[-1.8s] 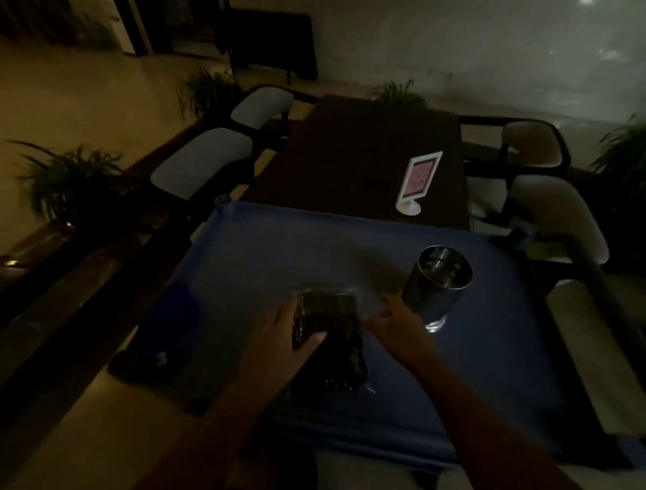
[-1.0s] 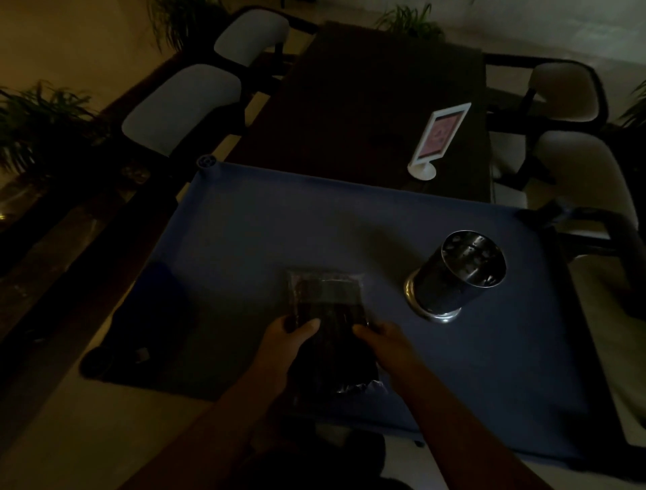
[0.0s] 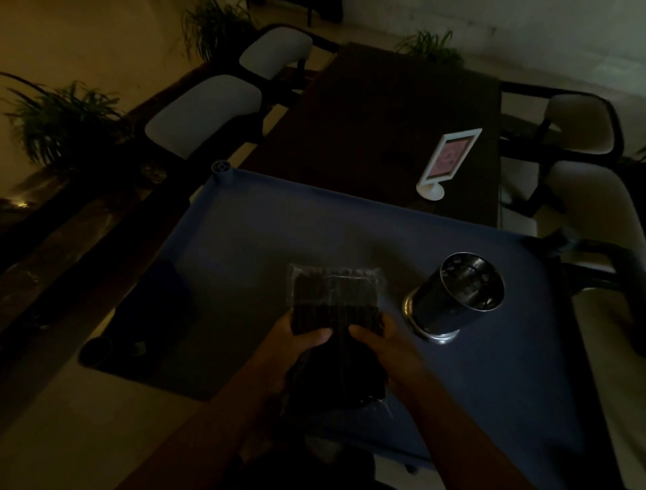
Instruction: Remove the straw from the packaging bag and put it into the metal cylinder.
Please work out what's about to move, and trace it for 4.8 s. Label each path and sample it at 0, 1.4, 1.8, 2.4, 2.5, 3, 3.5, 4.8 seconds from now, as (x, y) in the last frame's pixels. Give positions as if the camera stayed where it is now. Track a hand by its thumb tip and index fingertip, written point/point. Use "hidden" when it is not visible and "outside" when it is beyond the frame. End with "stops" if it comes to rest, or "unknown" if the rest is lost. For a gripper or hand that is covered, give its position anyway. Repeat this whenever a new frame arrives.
clear plastic packaging bag: (336, 340) (332, 333) (339, 343) (345, 349) (346, 350) (347, 352) (350, 355) (349, 362)
large bundle of black straws: (336, 354) (331, 351) (335, 354) (344, 355) (345, 356) (346, 362) (348, 370) (344, 382)
left hand: (335, 330)/(326, 310) (320, 314)/(331, 303) (342, 331)/(335, 302) (345, 345)/(337, 321) (343, 346)/(336, 322) (341, 350)/(336, 328) (342, 355)/(338, 328) (339, 368)/(334, 336)
right hand: (349, 329)/(353, 313) (296, 290)/(309, 278) (322, 285)/(325, 285) (343, 265)/(347, 271) (343, 261)/(348, 267) (347, 253)/(349, 257) (354, 245)/(356, 251) (409, 206)/(378, 236)

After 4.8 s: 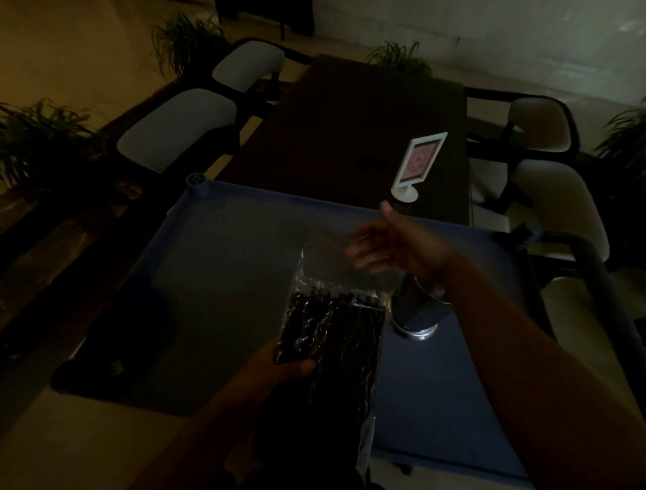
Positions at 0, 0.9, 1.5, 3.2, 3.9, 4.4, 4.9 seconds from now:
clear plastic packaging bag: (327, 364) (333, 345) (323, 337) (470, 328) (475, 291) (477, 270) (473, 255)
large bundle of black straws: (323, 384) (330, 374) (319, 365) (478, 342) (475, 297) (473, 272) (468, 271)
left hand: (316, 370)/(313, 340) (322, 365)/(317, 332) (308, 350)/(303, 324) (453, 296)/(479, 274) unknown
right hand: (376, 209)/(351, 239) (368, 241)/(368, 247) (370, 231)/(381, 220) (472, 337)/(477, 298) unknown

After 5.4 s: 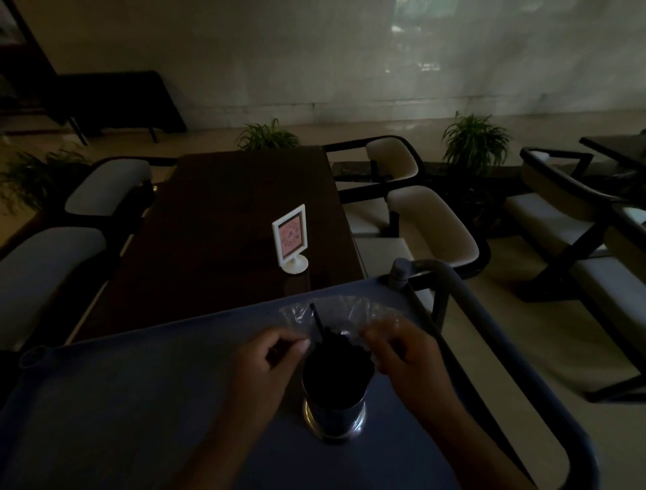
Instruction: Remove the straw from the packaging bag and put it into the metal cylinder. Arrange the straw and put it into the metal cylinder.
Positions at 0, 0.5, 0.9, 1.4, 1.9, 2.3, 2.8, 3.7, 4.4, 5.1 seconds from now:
clear plastic packaging bag: (338, 338) (330, 342) (306, 345) (322, 339) (310, 364) (172, 361) (29, 462) (175, 460) (185, 455) (167, 488)
left hand: (306, 344)/(307, 337) (307, 341)/(306, 343) (289, 313)/(288, 314) (294, 330)/(296, 325) (270, 277)/(262, 283) (159, 302)/(164, 300) (36, 424)/(84, 419) (181, 473)/(183, 460) (187, 465)/(189, 466) (282, 370)/(291, 360)
right hand: (367, 333)/(362, 339) (368, 333)/(364, 335) (374, 298)/(381, 313) (376, 310)/(375, 310) (400, 247)/(390, 250) (307, 257)/(295, 267) (226, 370)/(200, 385) (262, 447)/(260, 460) (264, 441)/(264, 447) (341, 412)/(336, 428)

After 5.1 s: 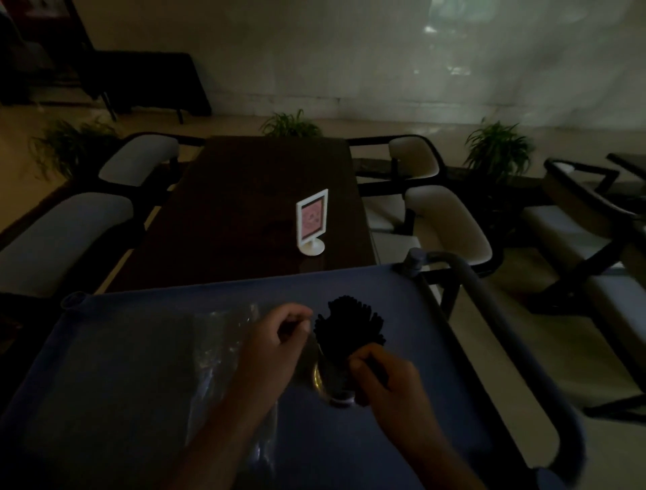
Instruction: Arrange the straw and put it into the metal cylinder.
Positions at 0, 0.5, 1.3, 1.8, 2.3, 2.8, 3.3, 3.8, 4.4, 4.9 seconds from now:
small bunch of black straws: hidden hidden (375, 335) (392, 305) (407, 270) (396, 283) (380, 311) (344, 335) (308, 327) (325, 364)
left hand: (305, 323)/(314, 314) (354, 333)/(350, 299) (352, 332)/(346, 298) (351, 332)/(343, 298) (343, 316)/(343, 295) (390, 332)/(392, 286) (349, 355)/(349, 353) (343, 352)/(337, 346) (338, 300)/(331, 321) (357, 333)/(347, 367)
right hand: (354, 366)/(349, 376) (359, 366)/(381, 324) (359, 335)/(361, 325) (383, 294)/(379, 296) (432, 231)/(423, 226) (413, 234)/(412, 225) (417, 259)/(394, 270) (358, 345)/(353, 320) (307, 379)/(305, 364) (334, 389)/(311, 386)

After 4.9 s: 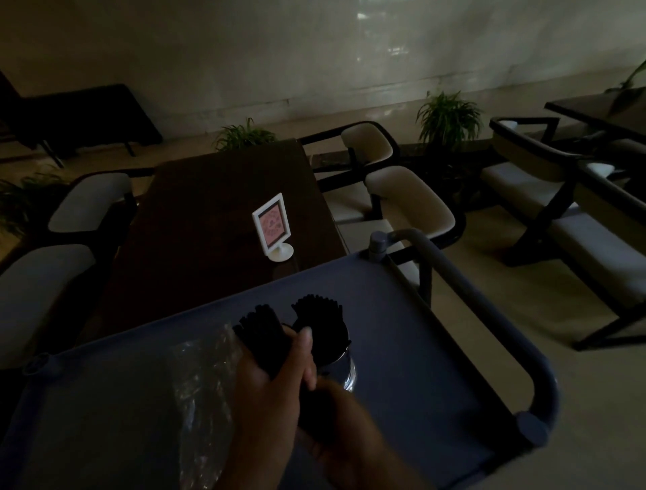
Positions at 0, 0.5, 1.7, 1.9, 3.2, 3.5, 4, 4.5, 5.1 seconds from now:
small bunch of black straws: (286, 369) (297, 365) (289, 327) (299, 331) hidden hidden hidden hidden hidden
left hand: (305, 331)/(303, 366) (323, 359)/(320, 360) (308, 320)/(311, 319) (315, 323)/(303, 320) (319, 325)/(314, 298) (283, 321)/(287, 301) (303, 349)/(288, 310) (312, 341)/(303, 323) (319, 333)/(307, 326)
right hand: (305, 389)/(281, 393) (327, 373)/(315, 399) (312, 387)/(331, 334) (312, 388)/(332, 335) (315, 384)/(329, 329) (323, 391)/(335, 334) (333, 380)/(348, 325) (323, 383)/(341, 330) (319, 376)/(334, 331)

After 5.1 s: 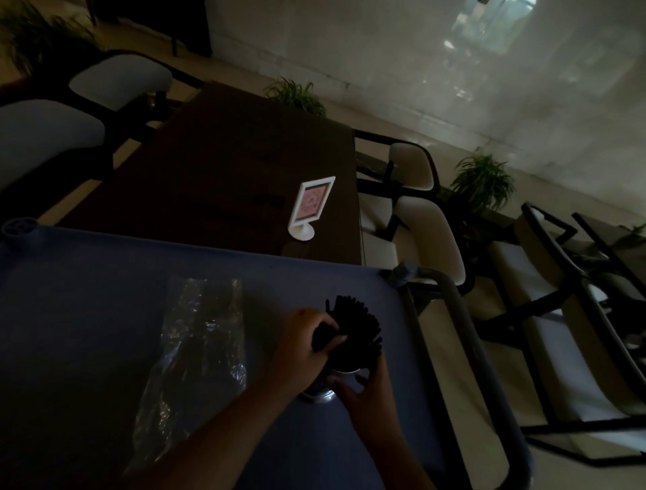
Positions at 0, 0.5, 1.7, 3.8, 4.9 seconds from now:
small bunch of black straws: (324, 337) (322, 313) (328, 296) hidden (331, 360)
left hand: (344, 338)/(335, 326) (342, 304)/(341, 299) (307, 228)/(311, 229) unknown
right hand: (324, 379)/(353, 341) (323, 375)/(359, 333) (402, 331)/(392, 324) unknown

